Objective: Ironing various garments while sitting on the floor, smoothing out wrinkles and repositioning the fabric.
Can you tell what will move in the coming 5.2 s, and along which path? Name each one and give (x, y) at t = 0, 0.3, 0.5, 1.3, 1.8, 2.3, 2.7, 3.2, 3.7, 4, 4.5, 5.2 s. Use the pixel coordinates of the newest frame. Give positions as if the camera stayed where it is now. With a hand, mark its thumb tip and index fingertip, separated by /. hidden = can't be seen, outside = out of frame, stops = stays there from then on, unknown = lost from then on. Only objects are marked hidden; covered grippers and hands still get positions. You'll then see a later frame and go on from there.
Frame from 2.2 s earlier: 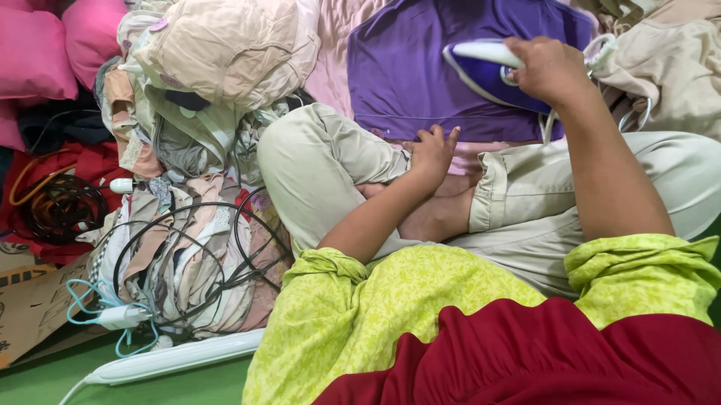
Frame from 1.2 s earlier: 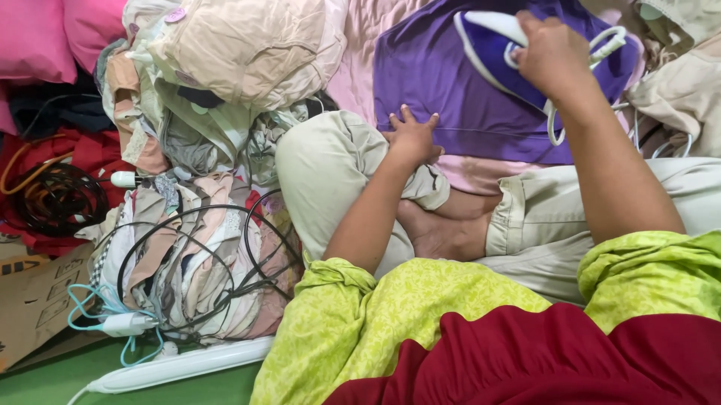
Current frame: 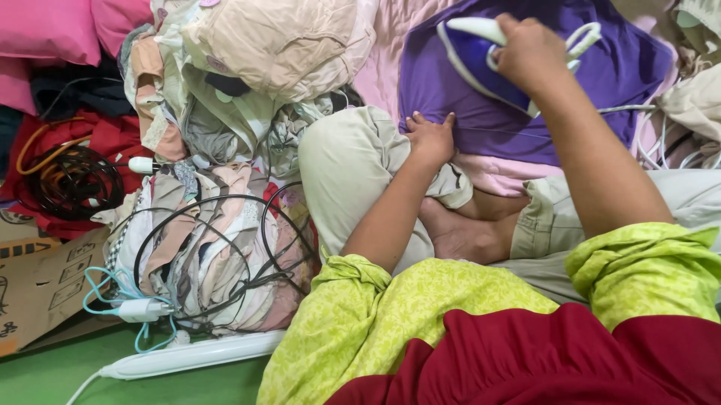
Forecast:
purple and white iron: (496, 58) (576, 42) (601, 52) (570, 85) (589, 68) (551, 92) (573, 84) (528, 118) (556, 103) (560, 85) (558, 31) (593, 41)
purple garment: (496, 107) (496, 107) (496, 107) (496, 107) (496, 107) (496, 107) (507, 87) (508, 80) (509, 78) (528, 48) stops
left hand: (454, 149)/(450, 113) (455, 149)/(449, 113) (454, 148)/(449, 111) (466, 148)/(476, 134) (461, 149)/(474, 132) (461, 146)/(472, 131) (442, 130)/(443, 129) (427, 124)/(428, 119) (429, 123)/(428, 120) (460, 115)/(433, 87) (466, 127)/(428, 85) (464, 127)/(427, 84)
right hand: (500, 51)/(503, 25) (590, 29)/(600, 14) (616, 42)/(632, 12) (581, 74)/(590, 48) (596, 72)/(608, 40) (562, 91)/(558, 59) (583, 84)/(590, 51) (539, 127)/(519, 106) (580, 97)/(561, 78) (563, 88)/(572, 54) (573, 22)/(579, 12) (606, 45)/(618, 16)

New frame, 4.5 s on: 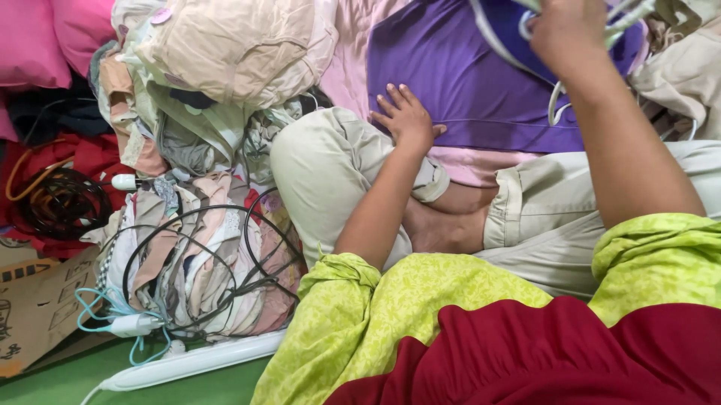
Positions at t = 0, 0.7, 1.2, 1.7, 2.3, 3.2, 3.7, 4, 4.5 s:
purple and white iron: (524, 25) (561, 33) (555, 54) (535, 62) (553, 27) (573, 45) (520, 77) (496, 74) (573, 40)
right hand: (538, 14)/(543, 4) (574, 37)/(584, 6) (566, 47)/(582, 13) (541, 55)/(552, 24) (568, 20)/outside (588, 39)/outside (527, 73)/(526, 48) (500, 68)/(493, 45) (590, 29)/(602, 5)

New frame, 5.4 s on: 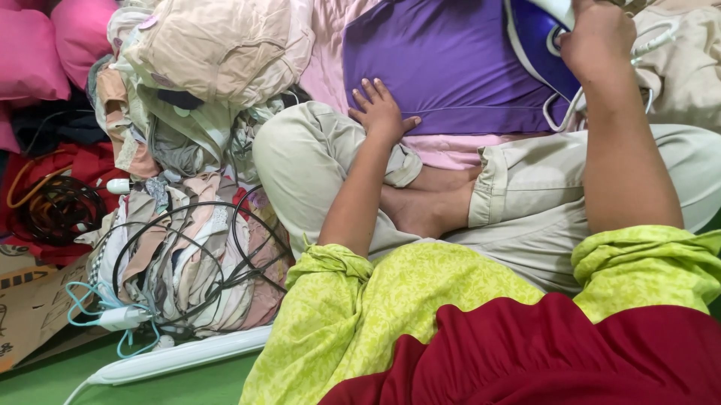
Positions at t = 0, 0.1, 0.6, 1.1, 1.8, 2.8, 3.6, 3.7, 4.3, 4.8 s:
purple and white iron: (550, 39) (547, 46) (546, 40) (454, 53) (422, 25) (477, 93) (483, 92) (490, 79) (508, 86) (516, 70)
right hand: (567, 36)/(579, 9) (563, 41)/(569, 13) (558, 34)/(575, 15) (460, 46)/(455, 25) (429, 24)/outside (484, 88)/(478, 59) (498, 89)/(483, 68) (509, 67)/(493, 49) (543, 81)/(513, 61) (544, 64)/(522, 44)

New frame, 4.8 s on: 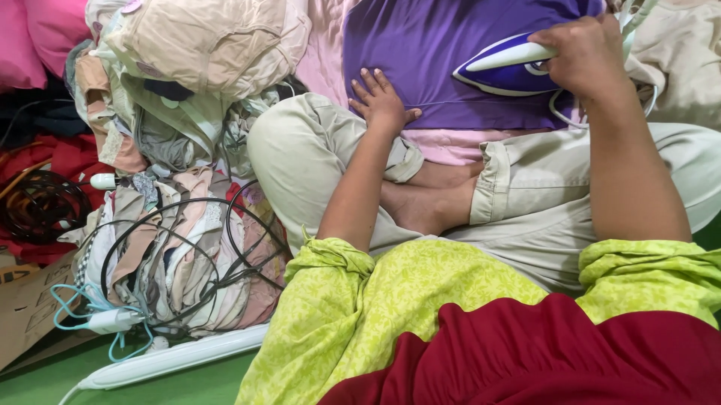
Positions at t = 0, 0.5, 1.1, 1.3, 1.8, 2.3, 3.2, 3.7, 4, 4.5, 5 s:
purple and white iron: (527, 62) (519, 66) (555, 36) (523, 48) (504, 34) (495, 62) (561, 40) (495, 74) (505, 81) (560, 46) (489, 59)
right hand: (555, 56)/(534, 35) (546, 64)/(526, 39) (575, 18)/outside (535, 46)/(546, 16) (517, 27)/(528, 7) (505, 54)/(509, 27) (587, 23)/(594, 17) (520, 61)/(505, 42) (532, 78)/(513, 59) (579, 27)/(591, 14) (507, 51)/(498, 30)

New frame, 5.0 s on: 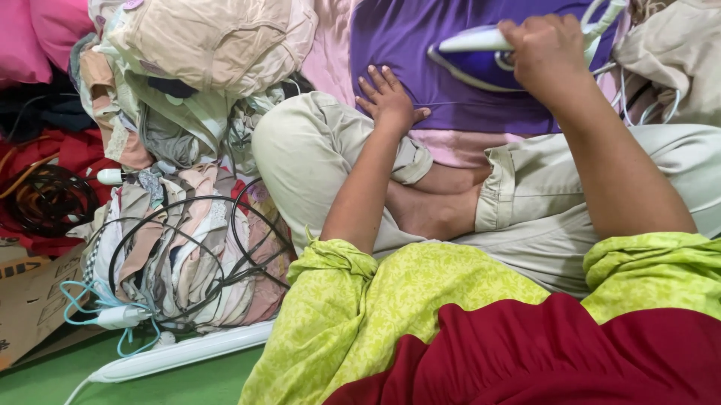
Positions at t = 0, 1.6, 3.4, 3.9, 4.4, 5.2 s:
purple and white iron: (501, 56) outside outside outside stops
purple garment: (439, 73) (439, 73) (540, 67) (636, 62) (560, 135) (556, 169)
left hand: (428, 109)/(382, 69) (419, 107)/(372, 69) (412, 75)/(399, 60) (488, 117)/(488, 109) (514, 165)/(519, 151) (439, 175)/(445, 158)
right hand: (519, 47)/(510, 26) outside outside (496, 104)/(483, 100) (479, 72)/(481, 57) (547, 37)/(542, 32)

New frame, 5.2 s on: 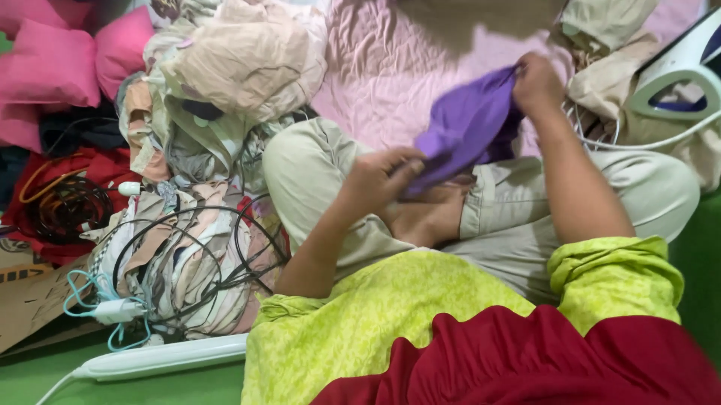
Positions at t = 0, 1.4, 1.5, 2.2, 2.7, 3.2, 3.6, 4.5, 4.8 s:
purple garment: (471, 124) (426, 38) (444, 55) (466, 87) (471, 90) (459, 96) (440, 98) (437, 92) (438, 92)
left hand: (416, 172)/(422, 157) (386, 108)/(393, 99) (402, 140)/(405, 136) (437, 192)/(437, 186) (446, 179)/(444, 157) (464, 193)/(480, 172) (458, 190)/(473, 172) (454, 187)/(465, 172) (462, 162)/(468, 148)
right hand: (521, 76)/(517, 72) (571, 22)/(567, 15) (567, 36)/(563, 29) (575, 85)/(576, 79) (552, 100)/(562, 95) (532, 78)/(541, 63) (474, 102)/(465, 88) (463, 129)/(485, 115) (467, 114)/(489, 111)

